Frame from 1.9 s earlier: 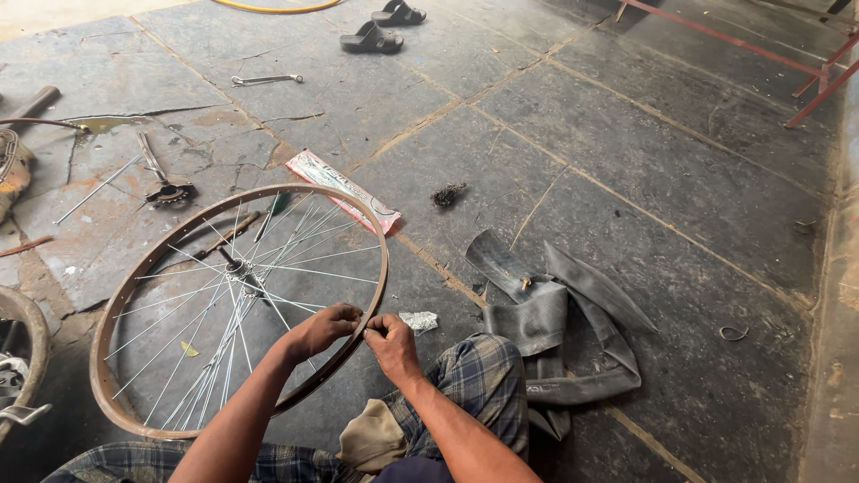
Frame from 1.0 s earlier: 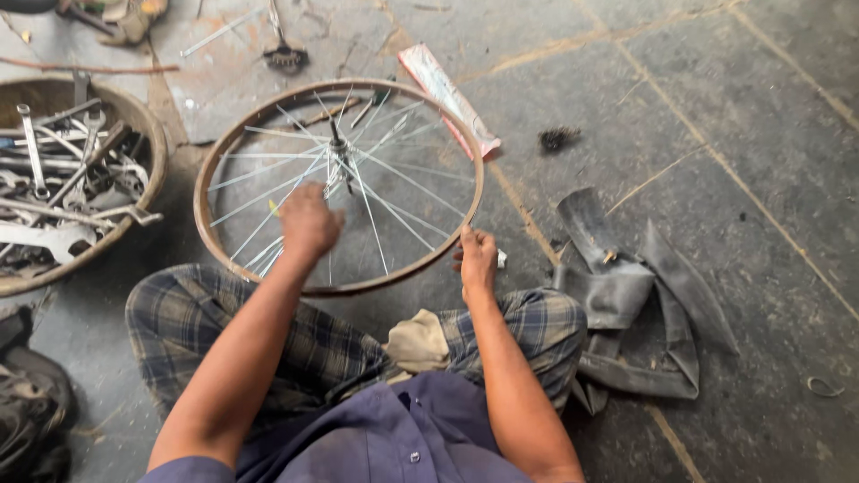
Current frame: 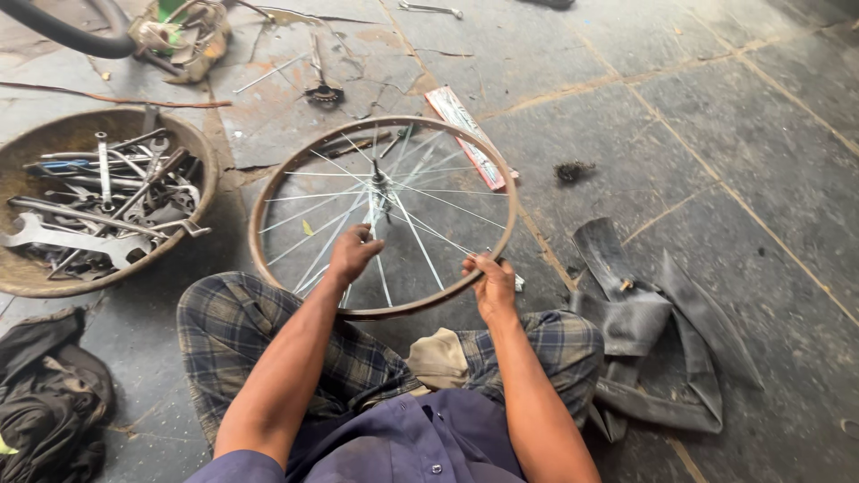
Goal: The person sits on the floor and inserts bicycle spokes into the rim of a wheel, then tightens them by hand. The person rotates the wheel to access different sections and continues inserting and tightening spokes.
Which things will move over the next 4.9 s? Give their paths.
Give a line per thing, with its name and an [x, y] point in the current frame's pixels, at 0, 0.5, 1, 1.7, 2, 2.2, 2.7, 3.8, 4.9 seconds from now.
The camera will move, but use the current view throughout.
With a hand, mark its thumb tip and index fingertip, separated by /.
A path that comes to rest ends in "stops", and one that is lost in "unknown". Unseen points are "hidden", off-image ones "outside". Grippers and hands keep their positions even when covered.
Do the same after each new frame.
spoked metal bicycle wheel: [383, 215] [446, 177] [402, 213] [400, 241] [401, 236] [399, 232] [410, 241] [431, 234] [402, 244]
left hand: [381, 241]/[372, 242] [429, 222]/[430, 213] [251, 213]/[305, 204] [314, 228]/[289, 222] [328, 241]/[303, 229] [326, 242]/[302, 228] [341, 193]/[345, 197] [306, 146]/[317, 155] [409, 245]/[392, 231]
right hand: [480, 258]/[481, 254] [536, 190]/[546, 169] [399, 300]/[386, 273] [483, 218]/[489, 216] [471, 218]/[480, 226] [514, 229]/[519, 236] [570, 247]/[571, 241] [499, 261]/[505, 242] [494, 266]/[501, 264]

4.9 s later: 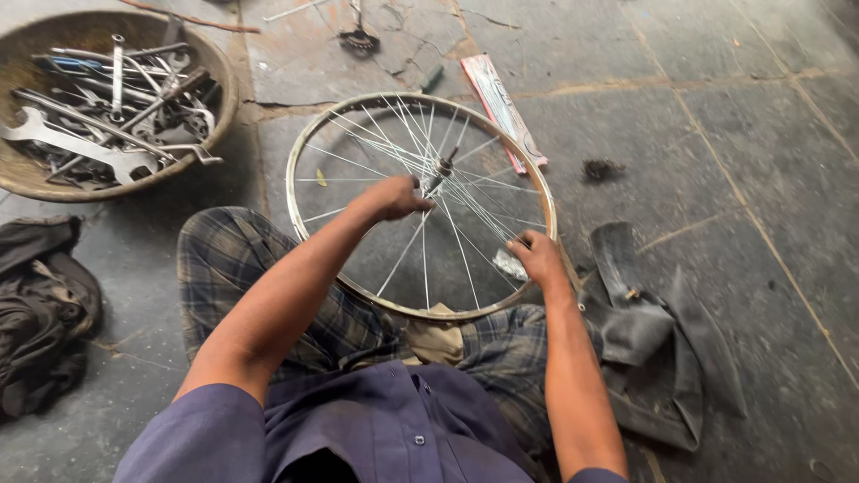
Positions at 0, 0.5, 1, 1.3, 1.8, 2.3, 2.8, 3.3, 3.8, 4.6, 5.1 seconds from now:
spoked metal bicycle wheel: [423, 205] [429, 196] [426, 193] [422, 197] [433, 205] [446, 207] [423, 190] [417, 191] [424, 197] [412, 197] [412, 193]
left hand: [430, 208]/[416, 190] [478, 214]/[464, 205] [462, 197]/[456, 200] [458, 199]/[443, 201] [471, 190]/[470, 194] [468, 198]/[470, 180] [438, 173]/[437, 178] [457, 229]/[463, 229] [458, 267]/[455, 261] [429, 123]/[427, 145] [431, 142]/[428, 146]
right hand: [510, 245]/[517, 245] [510, 238]/[492, 232] [492, 254]/[470, 253] [492, 248]/[469, 248] [508, 247]/[485, 245] [546, 235]/[566, 235] [532, 263]/[538, 249] [527, 240]/[528, 243] [439, 235]/[434, 234] [427, 242]/[424, 243] [428, 239]/[426, 242]

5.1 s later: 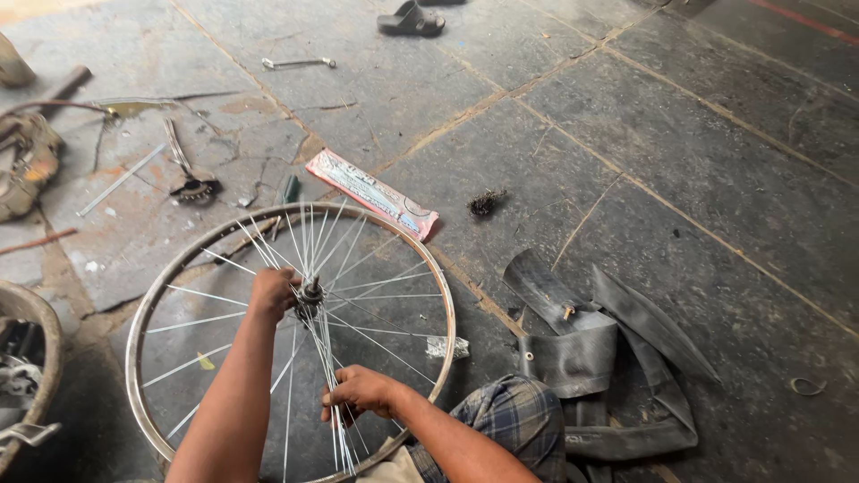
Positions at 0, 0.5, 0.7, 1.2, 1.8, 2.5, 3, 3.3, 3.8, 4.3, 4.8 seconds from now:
spoked metal bicycle wheel: [293, 342] [293, 340] [288, 323] [283, 336] [292, 326] [300, 324] [296, 325] [288, 330] [285, 331] [288, 321] [285, 320]
left hand: [294, 269]/[294, 273] [236, 283]/[250, 283] [223, 294]/[239, 289] [245, 262]/[248, 266] [337, 281]/[330, 272] [322, 233]/[312, 227] [309, 330]/[308, 340] [316, 344]/[321, 355] [257, 253]/[271, 262] [287, 252]/[292, 257] [217, 337]/[241, 331]
right hand: [325, 396]/[326, 397] [321, 387]/[322, 396] [312, 380]/[313, 385] [305, 399]/[312, 402] [309, 391]/[318, 394] [312, 389]/[319, 395] [305, 404]/[313, 409] [307, 399]/[304, 403] [307, 399]/[310, 409] [307, 398]/[316, 409] [303, 398]/[306, 408]

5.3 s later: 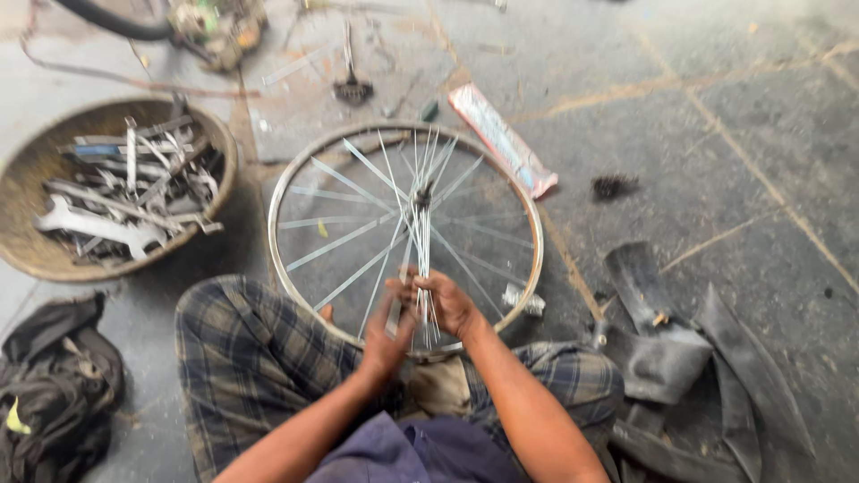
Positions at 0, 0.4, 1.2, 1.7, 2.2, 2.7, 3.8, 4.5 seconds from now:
left hand: [417, 310]/[411, 288] [423, 324]/[419, 311] [416, 292]/[422, 296] [417, 297]/[422, 301] [417, 301]/[424, 306] [415, 297]/[421, 301] [399, 285]/[402, 297] [339, 259]/[327, 240]
right hand: [419, 280]/[403, 270] [423, 285]/[414, 279] [401, 327]/[408, 326] [427, 332]/[443, 332] [424, 342]/[450, 330] [434, 291]/[443, 296] [436, 278]/[427, 272] [432, 278]/[420, 277]

